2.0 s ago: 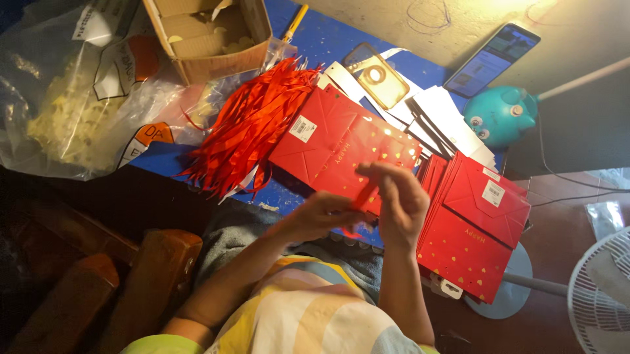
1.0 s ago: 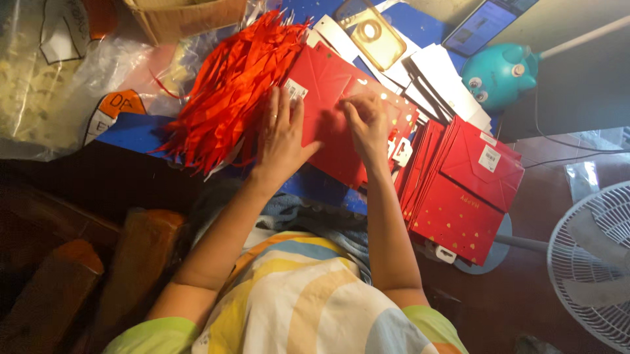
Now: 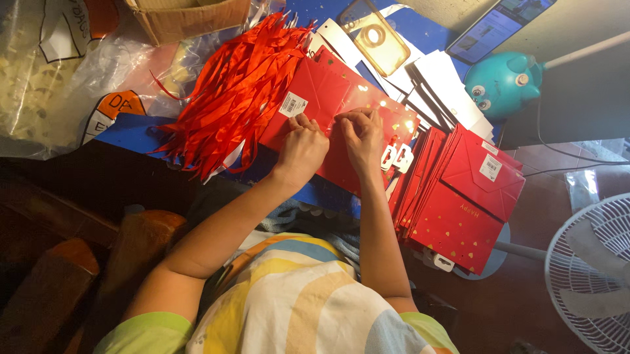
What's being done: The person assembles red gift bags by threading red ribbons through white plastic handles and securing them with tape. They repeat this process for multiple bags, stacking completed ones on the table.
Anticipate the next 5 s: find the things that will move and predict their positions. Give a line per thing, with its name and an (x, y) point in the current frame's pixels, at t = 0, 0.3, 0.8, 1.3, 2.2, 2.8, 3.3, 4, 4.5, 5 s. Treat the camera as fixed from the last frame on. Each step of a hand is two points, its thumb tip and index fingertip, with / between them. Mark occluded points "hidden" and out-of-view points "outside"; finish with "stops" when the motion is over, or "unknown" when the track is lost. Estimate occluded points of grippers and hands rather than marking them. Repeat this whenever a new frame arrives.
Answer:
left hand: (308, 139)/(303, 134) (308, 134)/(305, 119) (308, 137)/(309, 117) (313, 141)/(312, 119) (304, 153)/(302, 135) (326, 151)/(326, 128) (351, 138)/(347, 99) stops
right hand: (343, 121)/(340, 117) (345, 120)/(343, 118) (333, 122)/(339, 124) (329, 126)/(336, 126) (375, 198)/(361, 198) (378, 180)/(361, 176) (398, 33)/(393, 37) (383, 22)/(388, 19) (379, 25)/(385, 20) (387, 12)/(393, 7)

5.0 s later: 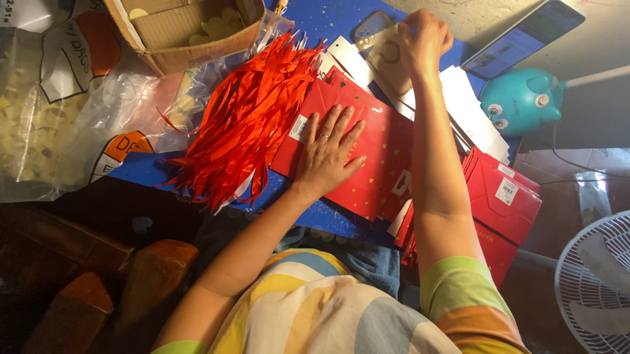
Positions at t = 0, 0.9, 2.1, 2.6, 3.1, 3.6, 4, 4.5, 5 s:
red gift bag with gold hearts: (349, 148) (349, 148) (340, 141) (361, 142) (374, 130) (366, 130) (358, 130) (370, 139) (351, 152)
white cardboard insert: hidden hidden hidden hidden hidden hidden hidden (377, 231) (467, 132)
left hand: (364, 158)/(362, 118) (362, 156)/(359, 119) (354, 176)/(354, 174) (365, 128)/(378, 126) (382, 140)/(398, 133) (380, 143)/(389, 135) (370, 130)/(375, 120) (354, 162)/(361, 158) (371, 242)/(377, 224)
right hand: (400, 23)/(405, 17) (421, 80)/(433, 67) (363, 190)/(361, 183) (345, 168)/(345, 164) (337, 128)/(336, 123) (333, 115)/(332, 107) (336, 124)/(332, 113) (441, 208)/(440, 211) (450, 153)/(447, 149)

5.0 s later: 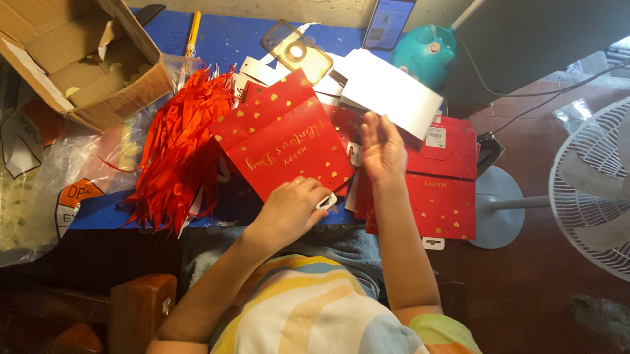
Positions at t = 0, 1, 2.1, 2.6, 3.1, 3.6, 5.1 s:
red gift bag with gold hearts: (282, 140) (277, 146) (296, 153) (298, 165) (296, 166) (297, 170) (416, 176)
white cardboard insert: (392, 93) (372, 79) stops
left hand: (327, 214)/(327, 196) (246, 147)/(190, 108) (256, 120)/(235, 93) (264, 148)/(250, 116) (292, 161)/(275, 135) (290, 154)/(278, 127) (401, 176)/(413, 158)
right hand: (385, 118)/(384, 116) (307, 117)/(340, 75) (347, 112)/(343, 96) (331, 139)/(336, 114) (304, 147)/(320, 121) (282, 204)/(294, 158) (392, 189)/(413, 164)

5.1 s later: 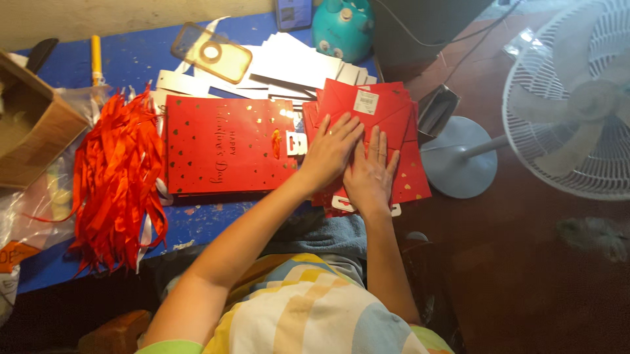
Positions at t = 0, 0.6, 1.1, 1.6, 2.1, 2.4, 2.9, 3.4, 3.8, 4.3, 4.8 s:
red gift bag with gold hearts: (231, 145) (231, 145) (231, 145) (231, 145) (231, 140) (215, 151) (212, 156) (210, 154) stops
red ribbon: (277, 143) (277, 143) (270, 130) (269, 133) (263, 135) (250, 148) (253, 152) (252, 150) (252, 152) (251, 154) (249, 158)
left hand: (351, 146)/(359, 126) (272, 142)/(272, 126) (284, 129)/(272, 129) (278, 130)/(270, 135) (276, 131)/(270, 137) (264, 142)/(260, 147) (263, 148)/(258, 147) (263, 146)/(263, 151) (262, 146)/(262, 152) (259, 152)/(258, 156) (258, 157)/(257, 161)
right hand: (347, 162)/(361, 132) (344, 152)/(365, 121) (342, 152)/(362, 122) (353, 158)/(369, 126) (298, 163)/(302, 131) (272, 150)/(275, 125) (275, 147)/(273, 128) (274, 148)/(271, 137) (268, 148)/(265, 136) stops

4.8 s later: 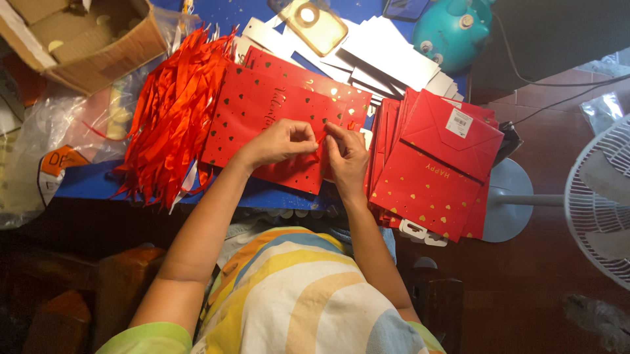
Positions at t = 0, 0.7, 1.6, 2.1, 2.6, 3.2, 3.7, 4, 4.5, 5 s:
red ribbon: (310, 146) (317, 138) (321, 127) (318, 126) (309, 135) (317, 135) (312, 137) (315, 133) (312, 136) (308, 133)
left hand: (317, 146)/(314, 149) (325, 135)/(312, 143) (335, 135)/(317, 129) (328, 131)/(318, 126) (318, 126)/(317, 126) (328, 138)/(325, 128) (323, 128)/(318, 126) (324, 123)/(318, 123) (323, 127)/(322, 123) (321, 120)/(322, 120)
right hand: (328, 139)/(330, 124) (329, 140)/(339, 119) (331, 142)/(338, 122) (327, 140)/(339, 123) (327, 142)/(339, 125) (337, 140)/(345, 120) (335, 138)/(342, 125) (338, 135)/(341, 132) stops

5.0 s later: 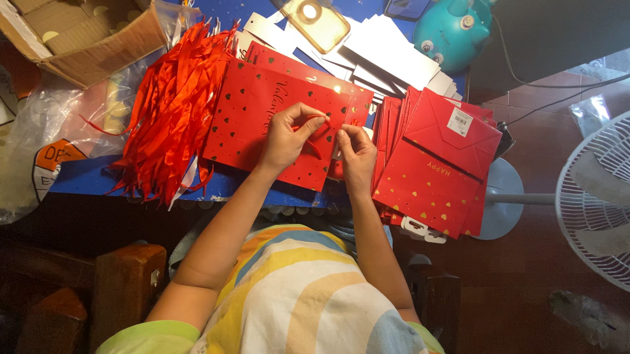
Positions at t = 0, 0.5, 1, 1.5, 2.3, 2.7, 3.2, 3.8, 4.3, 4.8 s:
red ribbon: (310, 131) (318, 126) (307, 123) (306, 125) (280, 118) (279, 119) (284, 121) (268, 96) stops
left hand: (323, 118)/(324, 117) (333, 128)/(327, 121) (323, 115)/(319, 113) (322, 124)/(315, 121) (302, 116)/(300, 116) (301, 118)/(300, 117) (301, 116)/(299, 117) (284, 119)/(289, 110) (310, 150)/(304, 147) (309, 150)/(306, 145)
right hand: (341, 132)/(337, 129) (338, 133)/(337, 129) (338, 132)/(336, 129) (338, 137)/(336, 130) (311, 129)/(315, 112) (312, 119)/(314, 116) (319, 120)/(320, 117) (339, 158)/(335, 145) (337, 147)/(329, 135) (323, 157)/(320, 150)

